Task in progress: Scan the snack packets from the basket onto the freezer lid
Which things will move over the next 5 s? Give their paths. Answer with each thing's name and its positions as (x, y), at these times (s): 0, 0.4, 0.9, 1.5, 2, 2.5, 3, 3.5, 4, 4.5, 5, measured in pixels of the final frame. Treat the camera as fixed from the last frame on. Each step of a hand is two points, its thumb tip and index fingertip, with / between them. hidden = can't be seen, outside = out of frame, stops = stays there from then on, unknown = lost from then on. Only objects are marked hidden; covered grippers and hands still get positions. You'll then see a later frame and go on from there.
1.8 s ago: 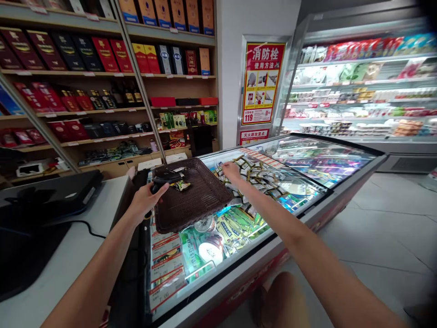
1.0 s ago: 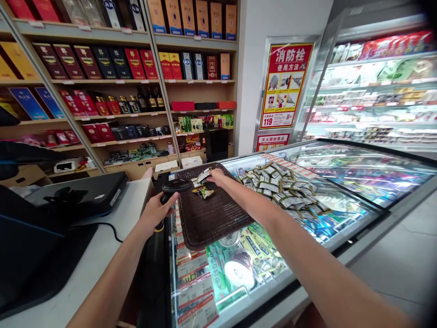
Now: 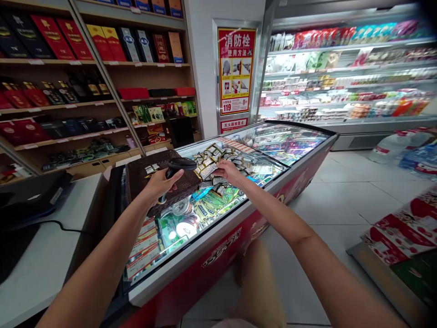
black handheld barcode scanner: (180, 165) (178, 166) (157, 170) (111, 181) (116, 182) (157, 176) (187, 170) (198, 169) (174, 168) (125, 176) (111, 183)
gold-edged snack packet: (208, 169) (220, 163) (204, 164) hidden hidden hidden hidden hidden hidden hidden hidden
gold-edged snack packet: hidden hidden hidden (156, 179) (170, 176) (189, 171) (210, 164) hidden hidden hidden hidden
left hand: (186, 172)/(180, 178) (184, 172)/(179, 178) (162, 175)/(160, 182) (116, 184)/(116, 192) (121, 185)/(119, 195) (160, 181)/(157, 189) (192, 177)/(186, 183) (203, 176)/(193, 183) (177, 174)/(173, 181) (130, 180)/(131, 188) (115, 186)/(115, 196)
right hand: (216, 166)/(220, 166) (226, 159)/(229, 160) (213, 166)/(213, 165) (152, 187)/(162, 174) unknown

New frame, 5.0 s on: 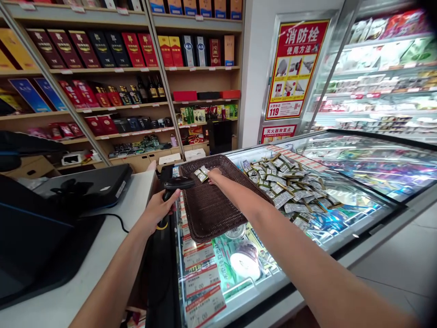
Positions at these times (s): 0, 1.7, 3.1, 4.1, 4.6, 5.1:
black handheld barcode scanner: (177, 185) (259, 181) (240, 227) (244, 232) stops
left hand: (183, 190)/(178, 199) (269, 191)/(248, 196) (244, 243)/(233, 225) (278, 219)/(259, 169) (256, 286)/(248, 263) (253, 295)/(244, 286)

